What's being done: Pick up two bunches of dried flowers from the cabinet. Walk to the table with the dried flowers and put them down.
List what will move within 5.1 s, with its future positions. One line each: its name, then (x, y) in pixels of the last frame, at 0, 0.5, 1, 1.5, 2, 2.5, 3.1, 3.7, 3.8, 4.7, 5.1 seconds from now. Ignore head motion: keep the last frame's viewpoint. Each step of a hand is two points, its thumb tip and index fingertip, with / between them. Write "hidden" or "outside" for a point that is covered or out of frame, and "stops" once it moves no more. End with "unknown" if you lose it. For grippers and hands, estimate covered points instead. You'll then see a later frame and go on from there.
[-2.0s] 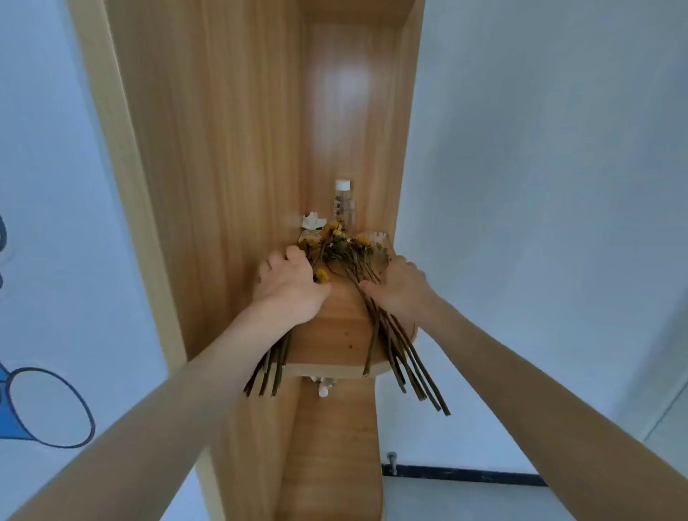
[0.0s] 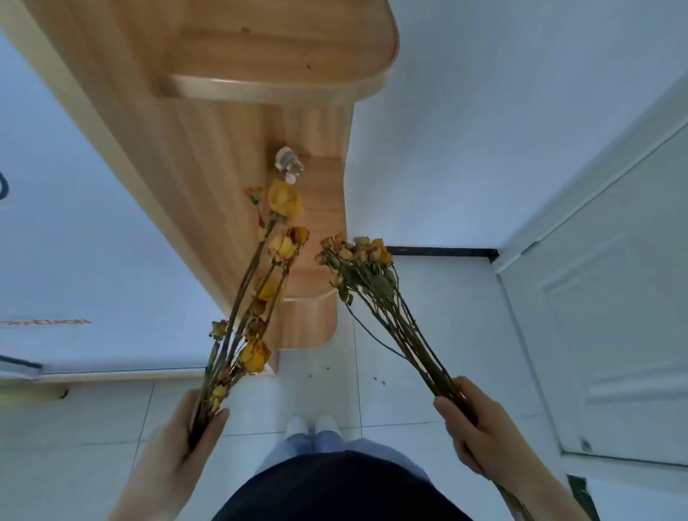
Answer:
bunch of large dried yellow roses: (239, 333) (254, 386) (295, 415) outside outside outside hidden hidden hidden hidden hidden
bunch of small dried spray roses: (425, 360) (414, 422) (453, 510) outside outside outside hidden hidden hidden hidden hidden
left hand: (225, 414)/(225, 400) (248, 428)/(247, 422) (293, 437)/(291, 432) outside outside outside unknown
right hand: (432, 402)/(441, 413) (413, 430)/(412, 448) (452, 516)/outside outside outside outside unknown

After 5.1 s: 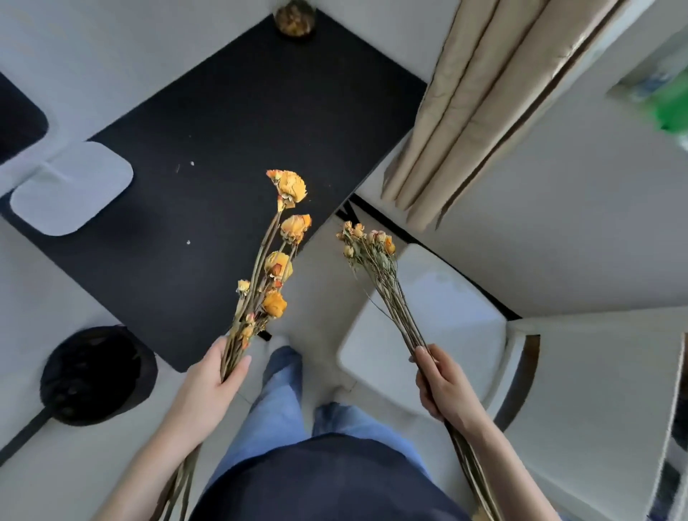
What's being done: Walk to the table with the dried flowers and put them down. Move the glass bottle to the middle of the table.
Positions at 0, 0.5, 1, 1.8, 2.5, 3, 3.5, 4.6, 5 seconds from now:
bunch of large dried yellow roses: (239, 335) (182, 242) (215, 165) (301, 93) (330, 119) stops
bunch of small dried spray roses: (419, 349) (352, 240) (346, 113) (336, 35) (330, 70) (369, 96) stops
clear glass bottle with petals: (295, 13) (295, 13) (295, 13) (295, 13) (295, 13) (295, 13) outside (255, 84) (251, 139)
left hand: (250, 355)/(246, 361) (193, 256)/(191, 257) (229, 177)/(224, 175) (308, 90)/(299, 95) (291, 93)/(291, 117) (309, 6)/outside outside (287, 98)/(237, 77) (282, 149)/(241, 137)
right hand: (417, 348)/(414, 366) (358, 246)/(358, 268) (357, 130)/(357, 151) (329, 76)/(331, 84) (319, 72)/(328, 90) outside outside (238, 54)/(235, 15) (236, 122)/(224, 84)

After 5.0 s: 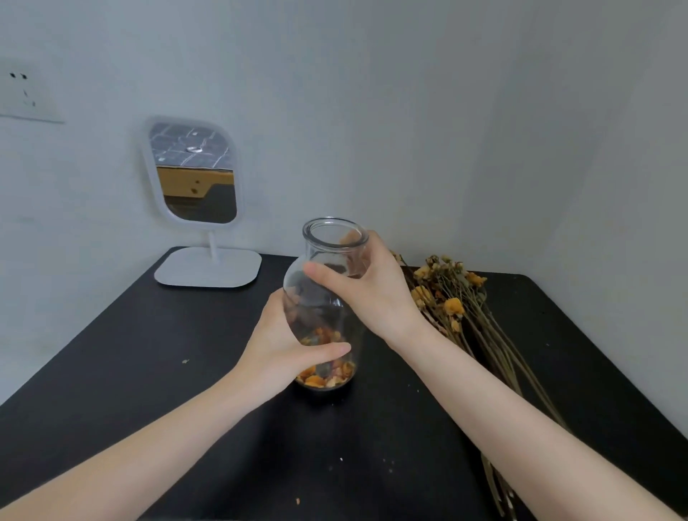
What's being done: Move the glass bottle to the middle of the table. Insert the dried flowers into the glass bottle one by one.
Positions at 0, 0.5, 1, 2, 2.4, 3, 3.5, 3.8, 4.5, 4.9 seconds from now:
long-stemmed large dried yellow rose: hidden hidden hidden (448, 338) (447, 334) (444, 334) (445, 323) (457, 275) outside (302, 123)
thin dark stem with tiny bud: hidden hidden hidden hidden hidden (457, 347) (478, 305) (518, 245) (470, 62) (460, 71)
left hand: (350, 348)/(313, 296) (348, 351)/(311, 294) (340, 368)/(284, 306) (459, 335)/(454, 345) (454, 329)/(450, 337) (451, 325)/(452, 337) (451, 312)/(452, 325) (462, 268)/(466, 281) outside/(292, 5) (314, 153)/(318, 167)
right hand: (304, 265)/(334, 235) (306, 271)/(333, 242) (340, 272)/(359, 236) (485, 337)/(488, 337) (462, 340)/(467, 348) (452, 340)/(464, 344) (477, 303)/(475, 310) (518, 235)/(509, 245) (460, 78)/(456, 88) (451, 88)/(440, 94)

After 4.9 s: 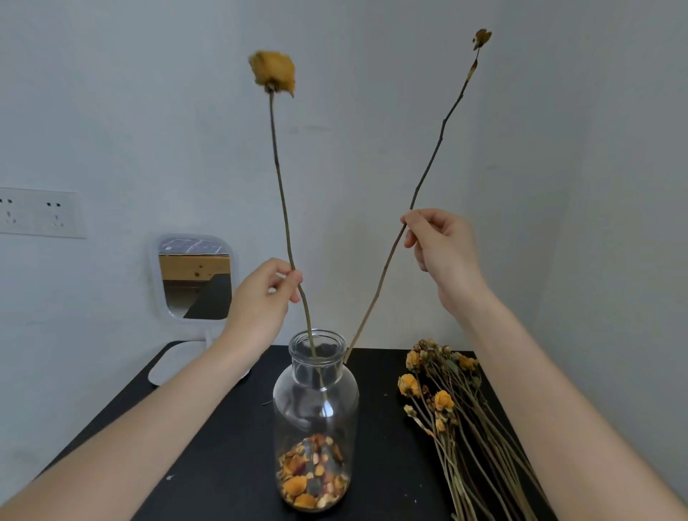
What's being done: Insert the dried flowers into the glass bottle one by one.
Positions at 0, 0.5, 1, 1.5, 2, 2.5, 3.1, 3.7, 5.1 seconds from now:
clear glass bottle with petals: (316, 422) (316, 422) (322, 418) (328, 416) (332, 409) stops
long-stemmed large dried yellow rose: (288, 242) (285, 307) (310, 299) stops
thin dark stem with tiny bud: (414, 202) (423, 192) (392, 229) (354, 298) (362, 301) stops
short pale stem with small dried flower: hidden hidden hidden hidden hidden hidden (456, 473) (453, 489) (351, 307)
short-stemmed round dried yellow rose: hidden hidden hidden hidden hidden hidden (466, 469) (460, 461) (463, 323)
left hand: (298, 269)/(302, 280) (313, 338)/(311, 328) (342, 380)/(327, 340) (351, 376)/(333, 341) (356, 368)/(333, 333) (408, 472)/(412, 455) (460, 440)/(440, 460) (439, 437)/(438, 450) (339, 289)/(357, 291)
right hand: (408, 214)/(400, 220) (413, 214)/(405, 220) (378, 250)/(373, 255) (349, 297)/(350, 305) (358, 298)/(357, 304) (429, 349)/(426, 349) (475, 434)/(479, 433) (447, 433)/(457, 457) (471, 283)/(467, 285)

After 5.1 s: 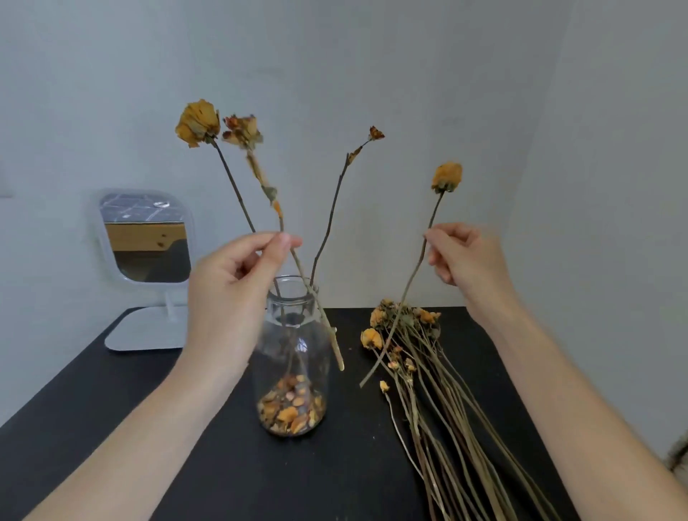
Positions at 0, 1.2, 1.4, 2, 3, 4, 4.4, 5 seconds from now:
short pale stem with small dried flower: (290, 245) (298, 319) stops
short-stemmed round dried yellow rose: (415, 271) (394, 177) (370, 185) (327, 266) (314, 307) stops
left hand: (285, 233)/(303, 235) (276, 311)/(262, 281) (310, 323)/(297, 287) (331, 318)/(310, 291) (308, 329)/(271, 297) (426, 399)/(406, 407) (419, 393)/(401, 400) (411, 393)/(405, 407)
right hand: (425, 232)/(421, 234) (414, 145)/(408, 150) (385, 154)/(379, 160) (331, 248)/(327, 250) (331, 284)/(335, 280) (448, 383)/(454, 383) (449, 381)/(454, 389) (457, 360)/(460, 377)

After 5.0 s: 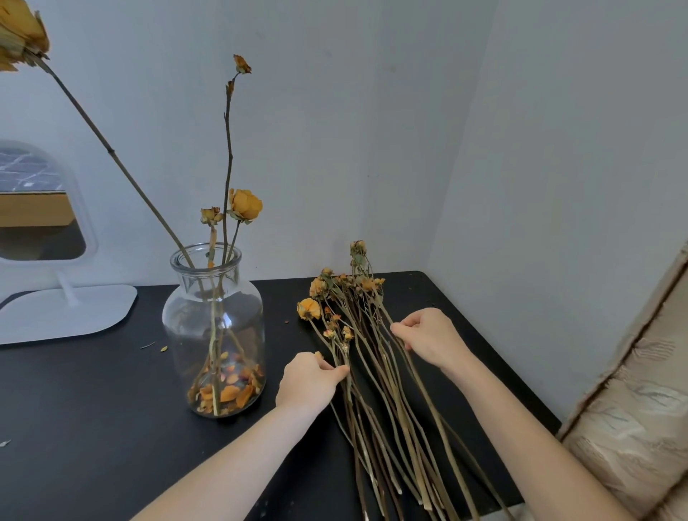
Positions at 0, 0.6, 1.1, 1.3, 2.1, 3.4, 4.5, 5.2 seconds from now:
medium-stemmed pale dried rose: (346, 371) (345, 356) (347, 358) (343, 359) (193, 89) (203, 237) stops
branched dried stem with bud cluster: (409, 360) (415, 361) (414, 359) (417, 363) (387, 260) (310, 228) (266, 201) (253, 226)
left hand: (345, 362)/(340, 377) (347, 335)/(345, 356) (361, 336)/(349, 359) (357, 339)/(343, 357) (210, 157)/(229, 167) (178, 223)/(162, 223) (253, 291)/(234, 265) (251, 287)/(228, 265)
right hand: (392, 326)/(394, 343) (392, 309)/(395, 326) (391, 301)/(388, 313) (393, 301)/(392, 315) (388, 200)/(380, 206) (313, 162)/(307, 176) (271, 175)/(267, 180) (250, 200)/(245, 210)

